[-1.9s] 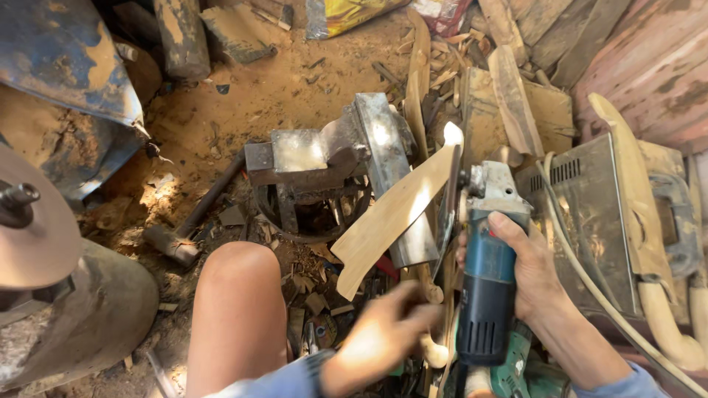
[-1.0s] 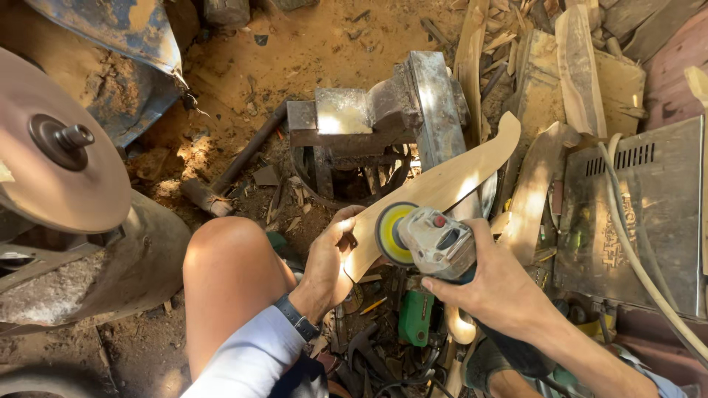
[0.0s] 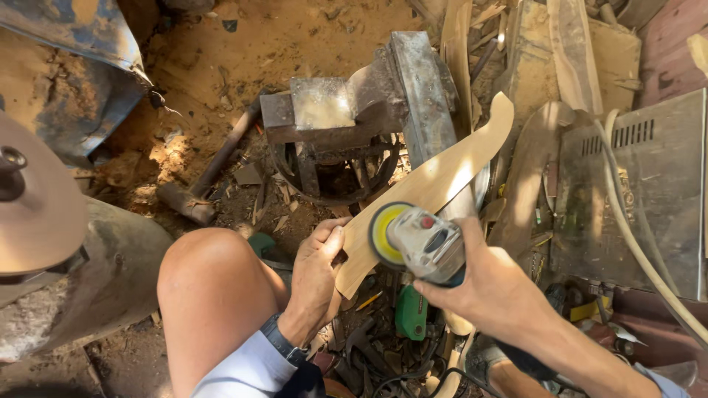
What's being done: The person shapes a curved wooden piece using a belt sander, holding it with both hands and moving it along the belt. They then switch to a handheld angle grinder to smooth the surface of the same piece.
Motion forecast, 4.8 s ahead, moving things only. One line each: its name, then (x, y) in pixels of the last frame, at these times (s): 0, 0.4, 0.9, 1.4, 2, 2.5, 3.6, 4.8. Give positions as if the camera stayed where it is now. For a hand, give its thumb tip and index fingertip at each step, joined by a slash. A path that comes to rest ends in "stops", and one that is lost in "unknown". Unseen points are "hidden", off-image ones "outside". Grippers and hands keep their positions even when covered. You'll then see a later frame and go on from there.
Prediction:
curved pale wooden piece: (421, 191) (423, 186) (425, 193) (419, 190) (419, 193) (415, 193) (389, 205) (375, 215)
blue angle grinder with yellow disc: (449, 269) (462, 256) (431, 280) (425, 298) (430, 293) (431, 280) (452, 247) (436, 259)
left hand: (337, 230)/(354, 223) (338, 237)/(350, 229) (333, 241)/(353, 230) (338, 237)/(352, 227) (339, 237)/(351, 227) (341, 235)/(352, 229) (328, 290)/(327, 257) (315, 286)/(300, 275)
right hand: (418, 282)/(447, 229) (423, 270)/(459, 221) (403, 299)/(433, 238) (398, 318)/(419, 249) (403, 312)/(428, 246) (410, 299)/(436, 235) (425, 264)/(459, 214) (417, 281)/(442, 227)

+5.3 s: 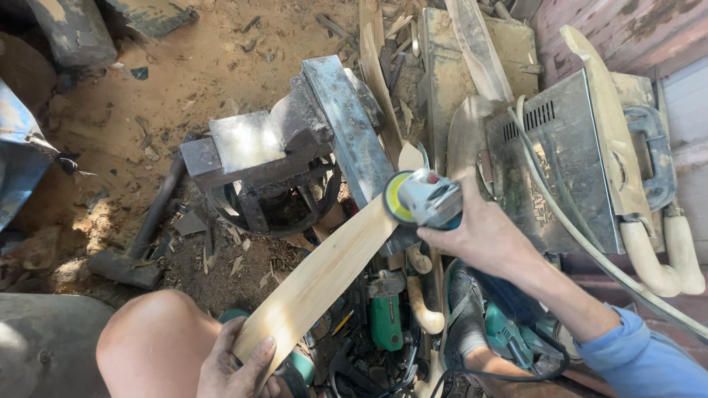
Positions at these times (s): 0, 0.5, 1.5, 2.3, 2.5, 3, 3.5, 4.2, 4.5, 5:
curved pale wooden piece: (330, 265) (320, 251) (314, 268) (324, 277) (324, 275) (313, 256) (328, 270) (317, 274) (327, 272) (321, 273)
blue angle grinder with yellow disc: (451, 218) (382, 295) (387, 291) (470, 198) (456, 205) (373, 298) (455, 205) (404, 276) (450, 225) (407, 279)
left hand: (268, 336)/(253, 328) (261, 342)/(246, 328) (255, 353)/(237, 335) (249, 358)/(229, 342) (252, 354)/(233, 336) (254, 344)/(233, 330) (258, 347)/(239, 331) (253, 347)/(234, 333) (258, 345)/(238, 333) (249, 350)/(230, 332)
right hand: (421, 235)/(454, 194) (366, 314)/(388, 240) (370, 314)/(390, 256) (440, 205)/(481, 173) (429, 219)/(466, 184) (359, 320)/(375, 251) (424, 224)/(462, 186) (380, 299)/(406, 244) (419, 245)/(457, 207) (387, 301)/(409, 245)

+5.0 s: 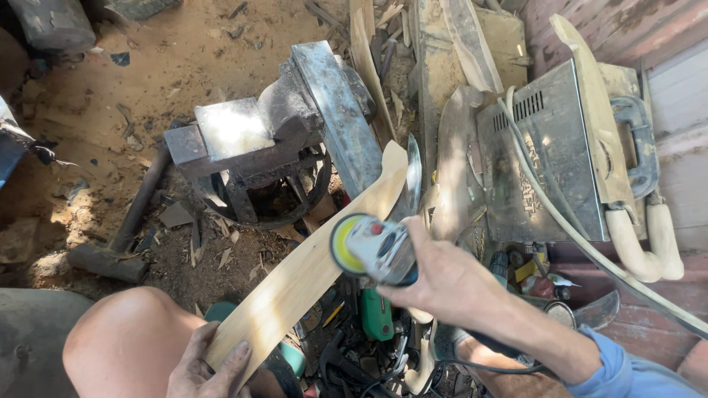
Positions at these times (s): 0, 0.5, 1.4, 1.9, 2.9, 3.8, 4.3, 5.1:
curved pale wooden piece: (313, 265) (314, 269) (319, 261) (320, 263) (289, 269) (298, 266) (299, 243) (307, 238)
blue angle grinder with yellow disc: (403, 270) (458, 180) (394, 257) (399, 256) (464, 180) (442, 201) (367, 294) (373, 286)
left hand: (241, 345)/(220, 327) (244, 350)/(220, 334) (263, 333)/(241, 318) (259, 337)/(237, 325) (197, 350)/(181, 329) (211, 337)/(194, 317) (241, 318)/(224, 302) (252, 315)/(231, 299)
right hand: (383, 293)/(404, 236) (430, 196)/(470, 162) (372, 278)/(395, 222) (378, 275)/(404, 221) (435, 193)/(473, 162) (413, 216)/(448, 175) (348, 317)/(367, 246) (351, 308)/(373, 242)

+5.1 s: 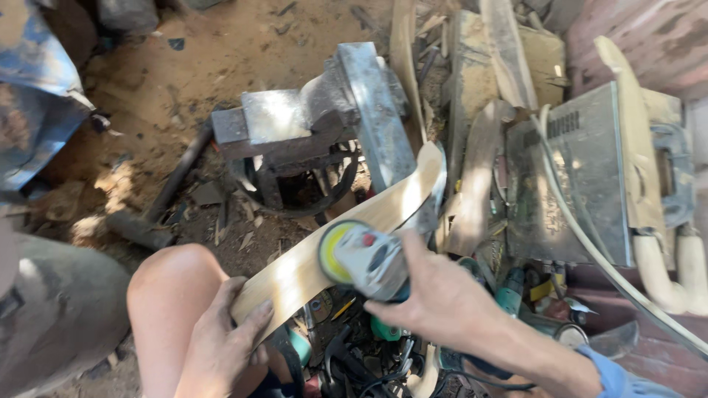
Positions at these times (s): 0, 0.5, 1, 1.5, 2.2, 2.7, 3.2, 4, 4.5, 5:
curved pale wooden piece: (329, 234) (336, 247) (319, 245) (335, 248) (331, 256) (334, 250) (324, 246) (336, 248) (335, 255) (360, 219)
blue angle grinder with yellow disc: (394, 285) (442, 235) (384, 276) (454, 220) (473, 224) (472, 220) (401, 281) (427, 250) (444, 233) (436, 239)
left hand: (270, 302)/(250, 285) (270, 308)/(249, 292) (275, 311)/(250, 293) (267, 314)/(244, 298) (249, 323)/(233, 299) (259, 314)/(236, 296) (263, 304)/(239, 288) (266, 310)/(246, 293) (265, 313)/(245, 298) (298, 248)/(316, 239)
right hand: (371, 304)/(397, 244) (412, 251)/(449, 204) (362, 296)/(387, 236) (417, 240)/(456, 201) (446, 237)/(484, 203) (442, 236)/(482, 198) (382, 300)/(411, 239) (399, 270)/(431, 222) (419, 247)/(452, 207) (401, 258)/(439, 213)

